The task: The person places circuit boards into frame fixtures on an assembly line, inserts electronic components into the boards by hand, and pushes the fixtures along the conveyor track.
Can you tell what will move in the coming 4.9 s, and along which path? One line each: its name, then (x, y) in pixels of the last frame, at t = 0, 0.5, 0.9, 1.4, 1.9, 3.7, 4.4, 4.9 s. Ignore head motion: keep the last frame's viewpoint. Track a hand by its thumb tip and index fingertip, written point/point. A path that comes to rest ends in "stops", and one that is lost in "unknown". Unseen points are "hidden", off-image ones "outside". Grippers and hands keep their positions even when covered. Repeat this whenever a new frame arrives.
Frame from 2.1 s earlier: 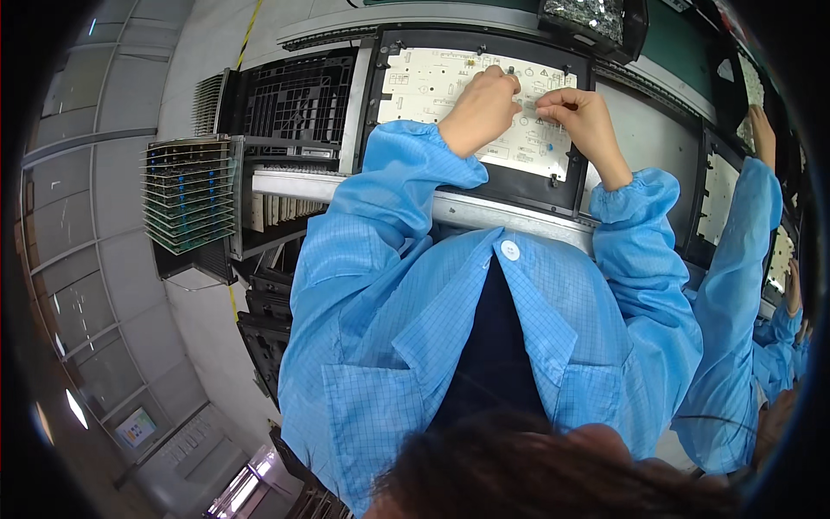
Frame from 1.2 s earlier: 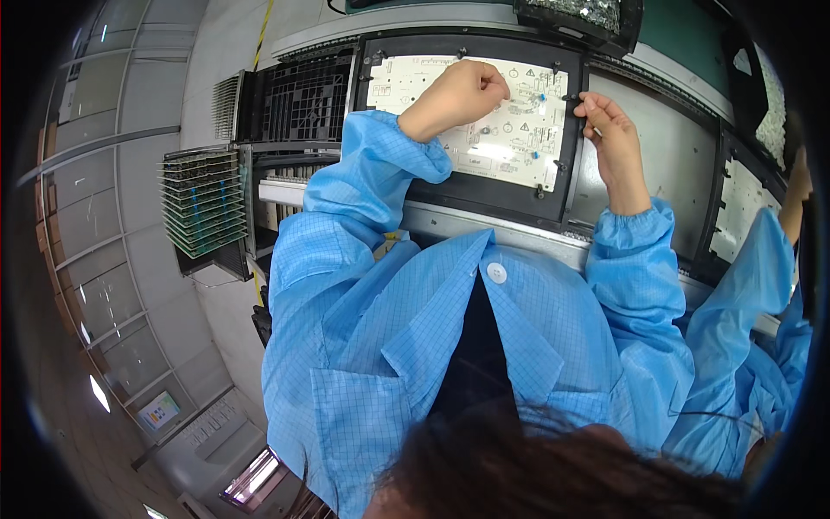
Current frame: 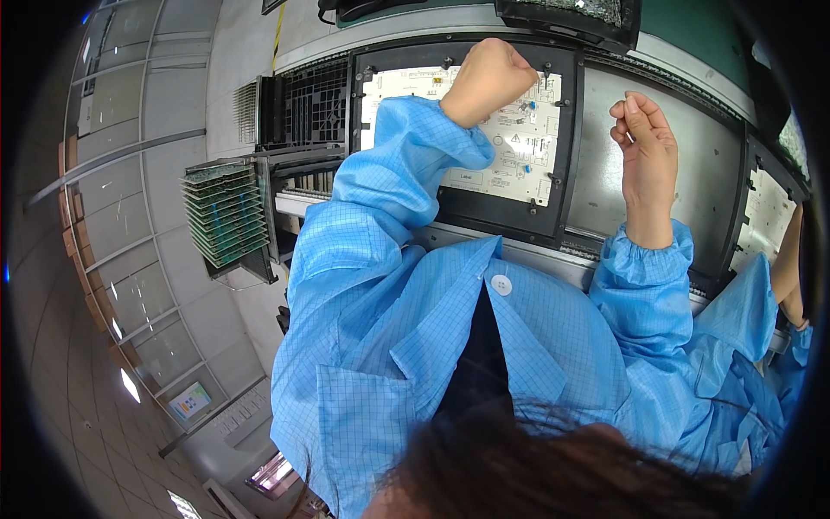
left hand: (530, 76)/(523, 75) (532, 73)/(522, 80) (533, 73)/(519, 78) (546, 82)/(538, 76) (501, 121)/(496, 112) (544, 80)/(545, 74) (549, 88)/(550, 77) (538, 112)/(544, 103)
right hand: (630, 101)/(623, 93) (631, 100)/(624, 91) (630, 98)/(624, 88) (620, 93)/(614, 82) (571, 77)/(571, 69) (552, 124)/(558, 120) (598, 93)/(598, 90) (590, 85)/(590, 70)

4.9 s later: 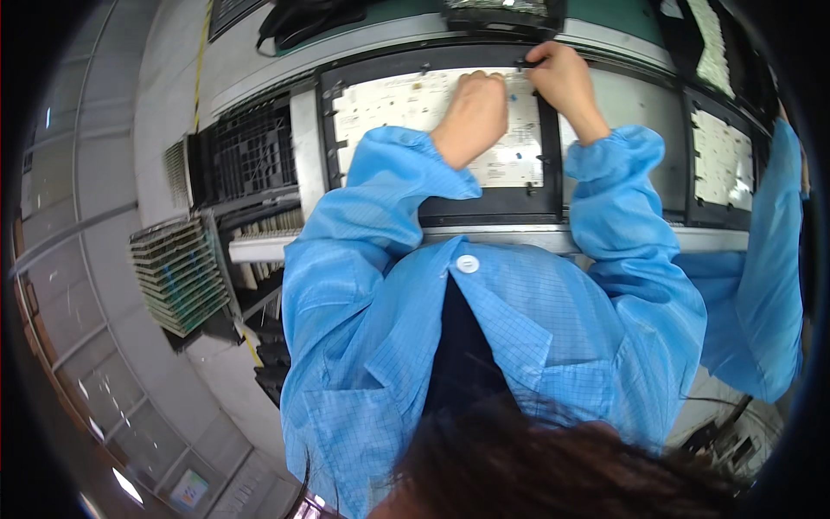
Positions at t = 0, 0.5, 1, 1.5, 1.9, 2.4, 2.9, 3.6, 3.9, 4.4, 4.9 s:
left hand: (492, 104)/(495, 95) (473, 111)/(479, 104) (513, 137)/(517, 134) (523, 132)/(523, 130) (542, 151)/(543, 148) (547, 141)/(545, 129) (522, 118)/(538, 102) (520, 114)/(514, 105) (523, 111)/(520, 105) (524, 127)/(525, 121) (530, 129)/(529, 122)
right hand: (533, 71)/(530, 58) (503, 50)/(502, 36) outside outside outside outside (581, 93)/(576, 86) (560, 127)/(563, 114) (560, 124)/(562, 112) (563, 120)/(563, 114) (577, 119)/(575, 113)

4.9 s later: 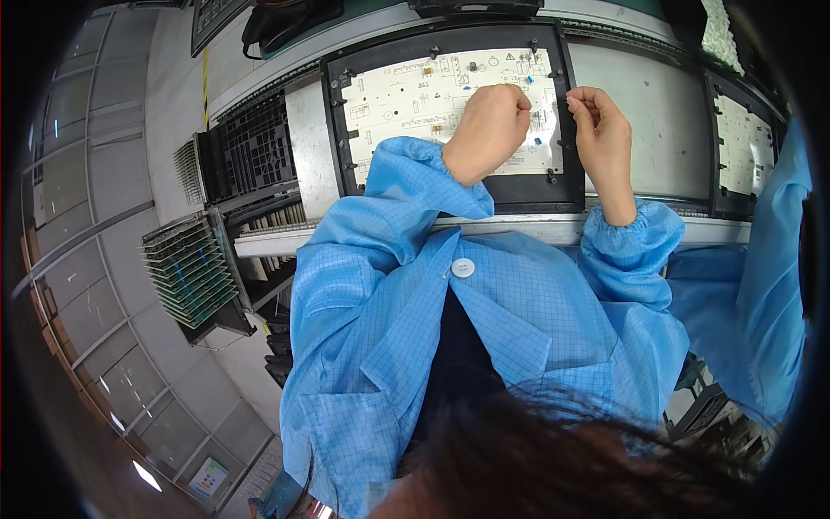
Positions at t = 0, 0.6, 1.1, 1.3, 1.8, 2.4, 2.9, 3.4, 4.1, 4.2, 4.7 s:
black frame fixture: (450, 117) (450, 117) (450, 117) (457, 109) (544, 114) hidden hidden (625, 142) stops
white printed circuit board: (450, 113) (450, 113) (450, 113) (459, 107) (541, 111) hidden hidden (624, 140) stops
black frame fixture: (278, 372) (278, 372) (278, 372) (278, 372) (278, 372) (278, 372) (337, 396) (307, 378) (359, 146) (363, 141) (373, 141)
left hand: (524, 113)/(523, 106) (534, 116)/(531, 115) (538, 112)/(541, 95) (380, 136)/(370, 120) (464, 135)/(459, 126) (325, 331)/(299, 326) (369, 428)/(381, 428) (331, 434)/(344, 425) (276, 186)/(286, 194) (277, 178)/(287, 186) (293, 172)/(293, 186)
right hand: (574, 100)/(573, 95) (562, 107)/(560, 97) (585, 107)/(580, 93) (588, 105)/(584, 88) outside/(167, 483) (295, 461)/(266, 447) (316, 347)/(306, 336) (337, 288)/(324, 276) (495, 154)/(496, 127) (496, 156)/(503, 126) (496, 163)/(505, 130)

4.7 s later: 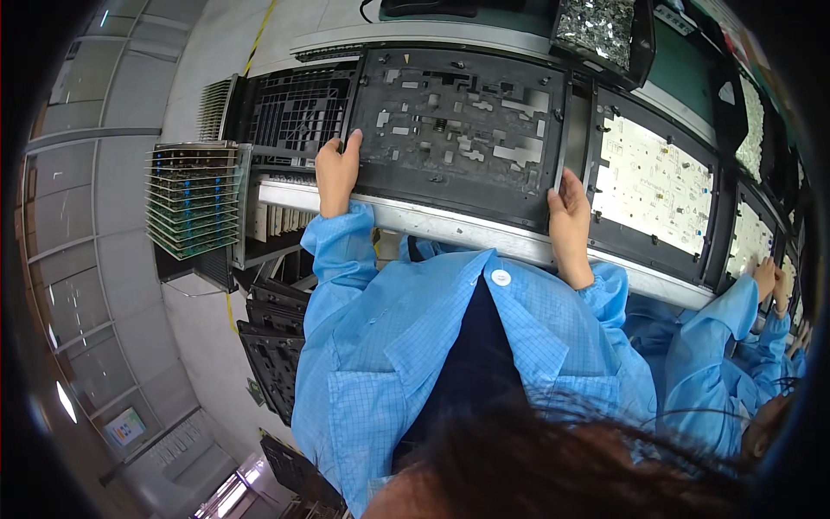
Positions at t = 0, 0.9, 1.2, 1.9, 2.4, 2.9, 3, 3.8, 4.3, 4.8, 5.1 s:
black frame fixture: (456, 132) (491, 136) (491, 126) (514, 138) stops
white printed circuit board: hidden (173, 255) (176, 245) (156, 257) (290, 79) (489, 78) (502, 103) (518, 129) stops
left hand: (356, 132)/(344, 148) (198, 223)/(182, 242) (199, 244)/(182, 253) (234, 278)/(212, 271) (394, 186)/(355, 163) (354, 79)/(304, 34) (377, 52)/(358, 7) (441, 75)/(450, 57) (455, 120)/(465, 98) (454, 64)/(452, 60) (454, 66)/(460, 59)
right hand: (549, 192)/(562, 168) (624, 166)/(644, 137) (613, 150)/(625, 118) (437, 241)/(396, 159) (418, 316)/(379, 141) (640, 67)/(620, 48) (637, 75)/(617, 58) (622, 122)/(618, 100) (618, 138)/(616, 132) (616, 107)/(616, 95) (611, 108)/(621, 111)

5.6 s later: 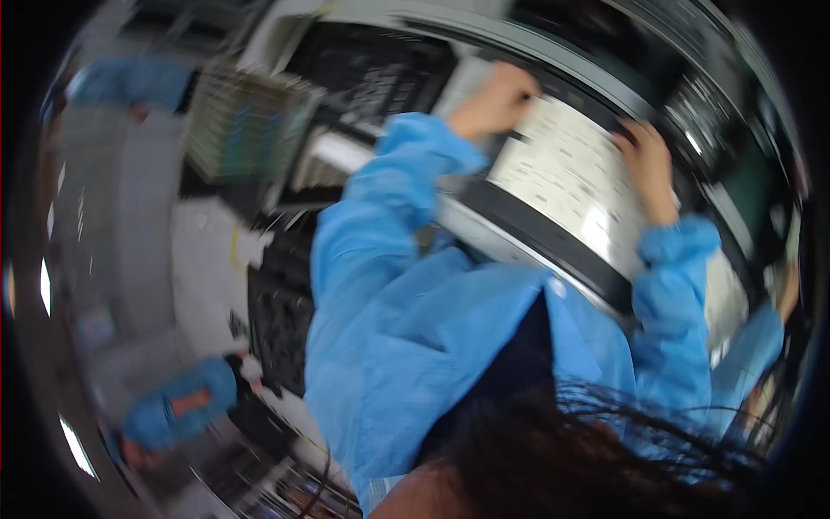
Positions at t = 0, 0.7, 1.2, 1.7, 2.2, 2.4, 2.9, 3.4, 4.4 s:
black frame fixture: (568, 192) (568, 192) (568, 192) (568, 192) (568, 192) (613, 205) (602, 191) (567, 170) (567, 176)
white printed circuit board: (571, 182) (571, 182) (571, 182) (571, 182) (571, 182) (613, 201) (602, 188) (569, 166) (569, 172)
left hand: (537, 108)/(537, 96) (499, 173)/(511, 155) (513, 167)/(517, 166) (499, 183)/(507, 182) (555, 176)/(569, 168) (582, 167)/(588, 152) (523, 150)/(518, 134) (474, 121)/(472, 110) (608, 204)/(616, 202)
right hand: (625, 138)/(628, 126) (588, 230)/(591, 210) (576, 236)/(583, 244) (657, 289)/(658, 284) (706, 162)/(709, 151) (692, 139)/(701, 128) (700, 117)/(700, 115) (640, 194)/(637, 193) (642, 222)/(644, 219)

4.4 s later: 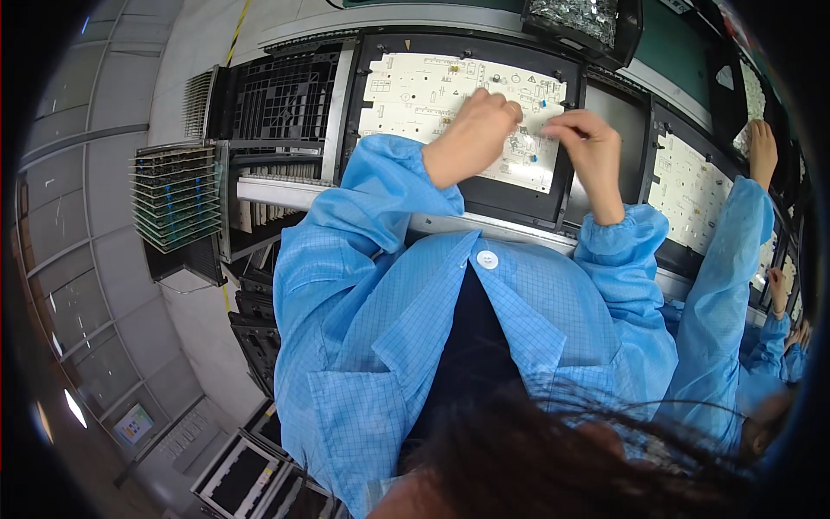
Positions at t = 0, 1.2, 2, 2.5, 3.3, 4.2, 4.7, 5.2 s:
left hand: (504, 127)/(513, 122) (528, 79)/(524, 78) (502, 131)/(514, 127) (504, 141)/(514, 126) (505, 89)/(512, 87) (536, 80)/(535, 83) (541, 81)/(541, 74) (512, 133)/(515, 129)
right hand: (552, 129)/(554, 125) (595, 113)/(593, 110) (551, 80)/(559, 68) (557, 75)/(561, 60) (550, 124)/(552, 122) (609, 122)/(604, 124) (583, 100)/(581, 91) (572, 87)/(581, 73)

